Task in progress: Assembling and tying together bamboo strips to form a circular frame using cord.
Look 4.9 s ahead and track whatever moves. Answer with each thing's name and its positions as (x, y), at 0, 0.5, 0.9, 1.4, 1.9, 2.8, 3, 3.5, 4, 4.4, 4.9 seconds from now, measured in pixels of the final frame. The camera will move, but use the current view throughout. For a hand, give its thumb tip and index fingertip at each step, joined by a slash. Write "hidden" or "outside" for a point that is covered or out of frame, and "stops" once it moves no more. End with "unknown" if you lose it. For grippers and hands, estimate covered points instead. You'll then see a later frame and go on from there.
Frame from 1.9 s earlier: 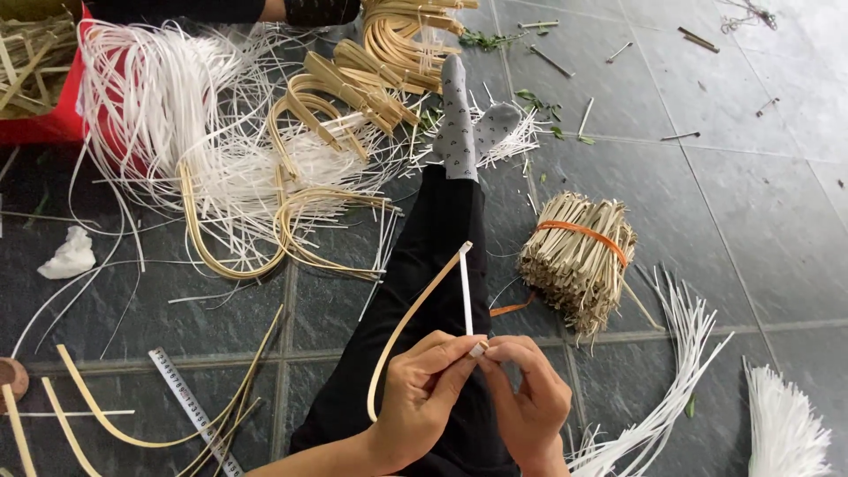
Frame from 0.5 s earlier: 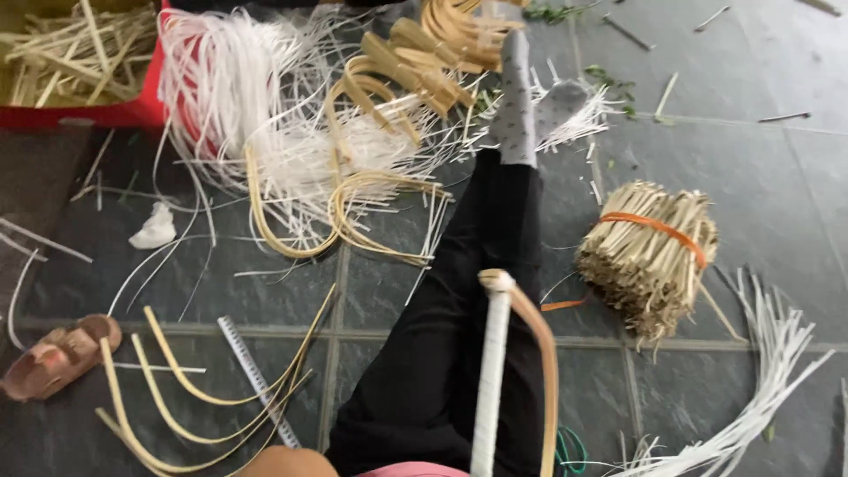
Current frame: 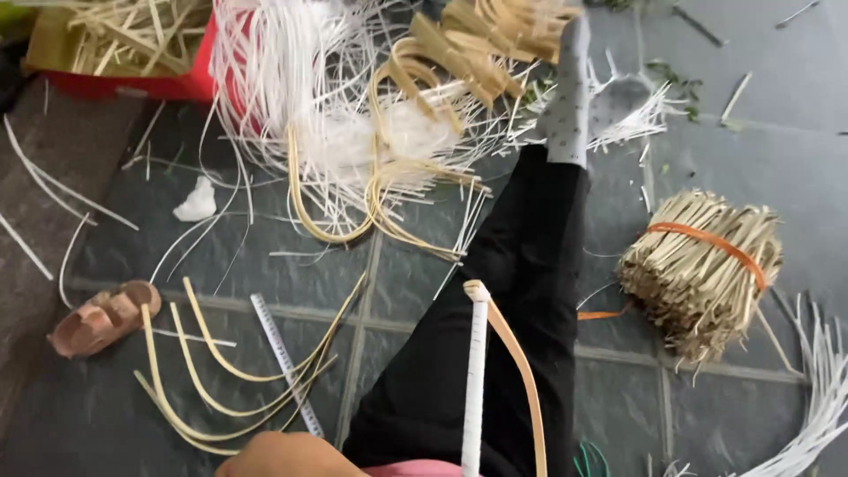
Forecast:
curved bamboo frame with white-wrapped crossbar: hidden hidden (434, 163) (395, 174) (375, 154) (375, 154) hidden hidden hidden hidden hidden
curved bamboo strip: (258, 379) (258, 379) (258, 379) (258, 379) (258, 379) (258, 379) (247, 355) (282, 221) (418, 252) (420, 288) (419, 291)

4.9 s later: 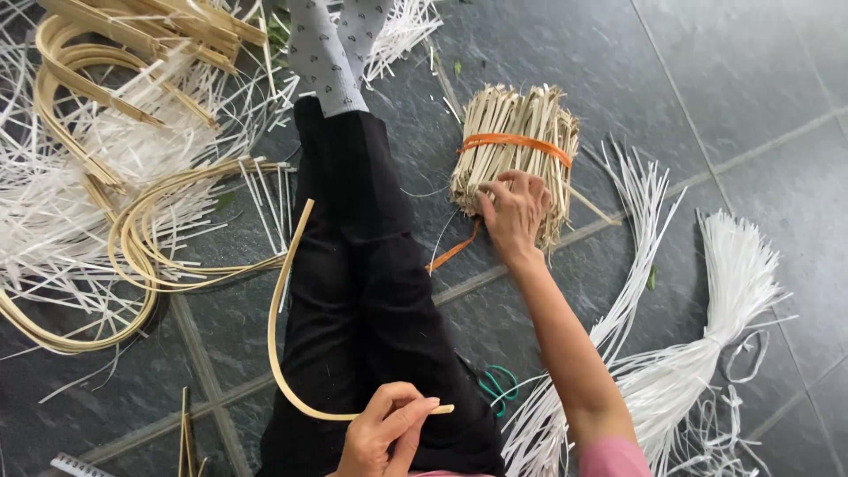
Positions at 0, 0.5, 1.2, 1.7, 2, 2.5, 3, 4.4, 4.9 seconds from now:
curved bamboo strip: (276, 371) (266, 389) hidden outside outside outside outside outside (336, 288)
short straight bamboo stick: hidden (480, 225) (373, 324) (343, 369) (364, 369) (345, 314) (351, 335) hidden (310, 363)
left hand: (426, 417)/(436, 401) (404, 370)/(400, 346) (321, 346)/(299, 292) (339, 365)/(334, 322) (365, 371)/(342, 317) (390, 388)/(386, 364) (396, 387)/(394, 368) (382, 397)/(377, 389) (352, 367)/(346, 361)
right hand: (480, 196)/(484, 187) (533, 271)/(526, 273) (445, 335)/(444, 330) unknown

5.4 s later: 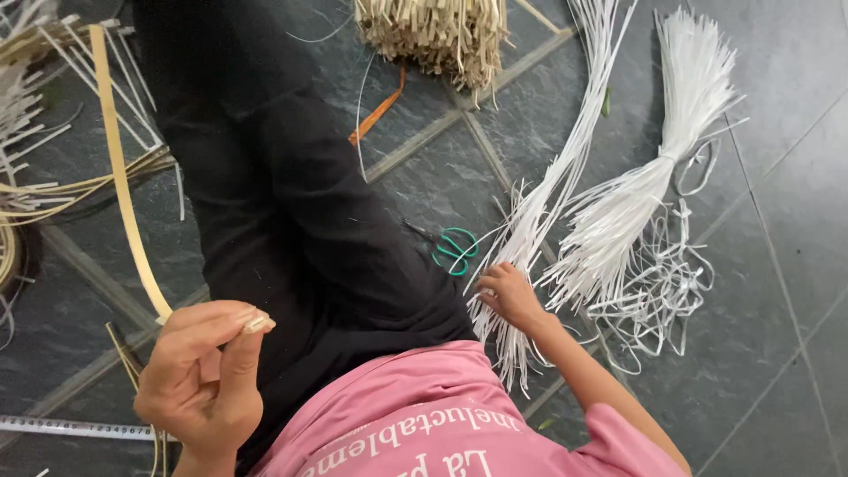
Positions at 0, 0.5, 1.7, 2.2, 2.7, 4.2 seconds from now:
curved bamboo strip: (132, 232) (68, 262) outside (162, 446) (172, 443) (154, 448)
short straight bamboo stick: (212, 322) (173, 341) hidden hidden hidden hidden
white cord strand: (480, 258) (586, 192) (363, 217) (473, 273) (471, 264) (469, 261)
left hand: (256, 317)/(239, 319) (239, 337)/(217, 336) (300, 399)/(302, 399) (281, 381)/(276, 370) (294, 372)/(281, 355) (302, 379)/(289, 358)
right hand: (481, 298)/(479, 289) (596, 192)/(590, 187) (364, 202)/(363, 199) (336, 314)/(320, 307) (333, 313)/(312, 313) (330, 328)/(333, 322)

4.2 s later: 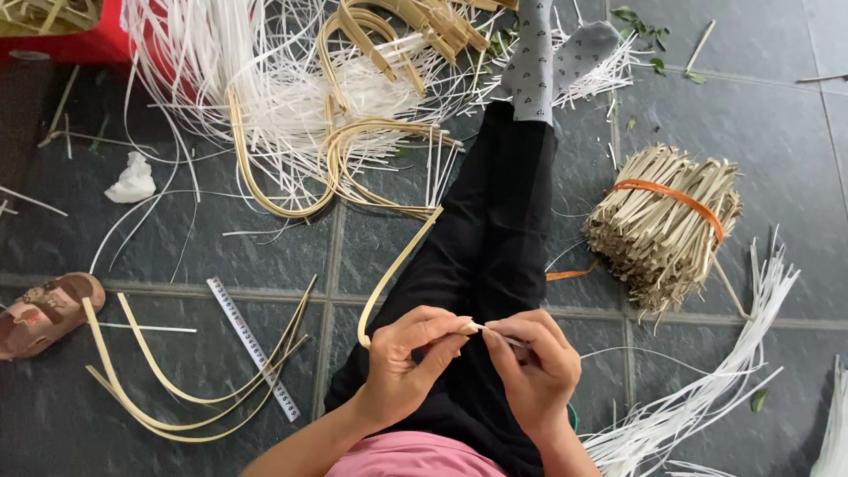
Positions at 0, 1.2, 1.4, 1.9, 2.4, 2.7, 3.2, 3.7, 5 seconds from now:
curved bamboo strip: (368, 307) (371, 314) (372, 306) (379, 267) (379, 263) (382, 268) (388, 248) (367, 242) (376, 286)
white cord strand: (616, 348) (608, 350) (614, 349) (643, 344) (518, 356) (628, 366) (533, 366) (526, 392) (548, 343)
left hand: (460, 340)/(468, 320) (464, 341)/(473, 328) (469, 342)/(478, 329) (507, 369)/(518, 356) (507, 375)/(505, 366) (510, 367)/(522, 360) (518, 383)/(534, 376) (521, 380)/(526, 372) (450, 366)/(448, 354)
right hand: (488, 330)/(496, 326) (482, 332)/(486, 327) (489, 334)/(492, 327) (526, 332)/(530, 326) (523, 350)/(532, 338) (524, 352)/(535, 366) (529, 374)/(533, 387) (529, 412)/(518, 411) (397, 361)/(386, 313)

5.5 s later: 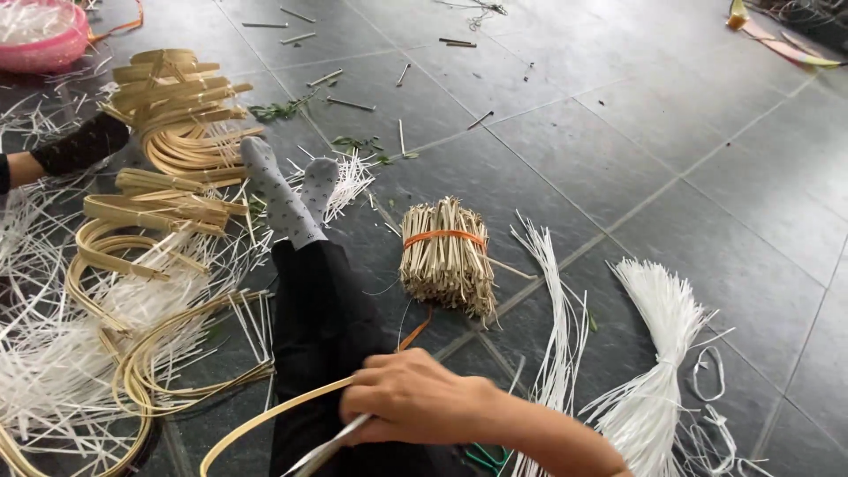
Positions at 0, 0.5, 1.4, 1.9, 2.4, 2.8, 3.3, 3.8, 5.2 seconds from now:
curved bamboo strip: (229, 421) (250, 388) (322, 344) (295, 361) (278, 363) (296, 364) (287, 359) (301, 360) (273, 370)
short straight bamboo stick: hidden (377, 409) (325, 341) (361, 358) (366, 375) (357, 362) (382, 378) (339, 364) (338, 379)
white cord strand: (347, 431) (387, 376) (453, 393) (403, 375) (311, 415) (362, 411) (446, 395) (361, 375) (368, 346)
right hand: (353, 447)/(356, 424) (466, 319)/(457, 326) (317, 419)/(307, 400) (326, 455)/(317, 440) (332, 379)/(331, 374) (379, 415)/(356, 403) (309, 415)/(309, 408) (406, 318)/(400, 313) (404, 318)/(396, 315)

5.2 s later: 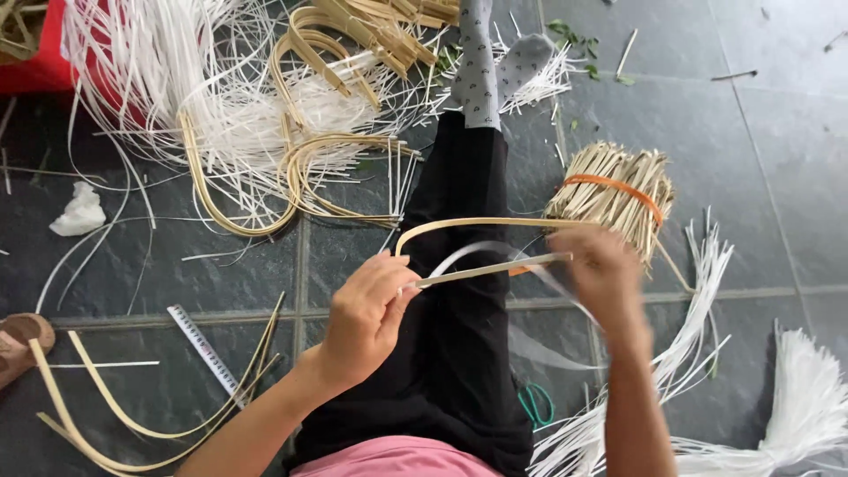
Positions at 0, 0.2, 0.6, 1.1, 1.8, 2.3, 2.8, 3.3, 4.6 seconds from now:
curved bamboo strip: (437, 225) (450, 222) (450, 223) (399, 191) (397, 187) (435, 218) (371, 204) (449, 249) (367, 177)
short straight bamboo stick: (490, 269) (529, 255) (571, 244) (549, 254) (543, 293) (557, 279) (537, 237) (555, 344) (534, 271)
white cord strand: (510, 252) (481, 244) (513, 248) (503, 297) (546, 302) (484, 319) (491, 328) (496, 280) hidden
left hand: (416, 283)/(413, 276) (443, 284)/(439, 276) (466, 274)/(465, 266) (465, 265)/(470, 251) (456, 297)/(457, 297) (457, 289)/(462, 278) (462, 266)/(462, 260) (466, 327)/(464, 328) (447, 286)/(449, 279)
right hand: (562, 246)/(555, 239) (520, 287)/(509, 251) (491, 288)/(497, 254) (528, 334)/(528, 314) (592, 288)/(579, 296) (504, 368)/(497, 371) (561, 427)/(541, 411) (518, 283)/(514, 285) unknown

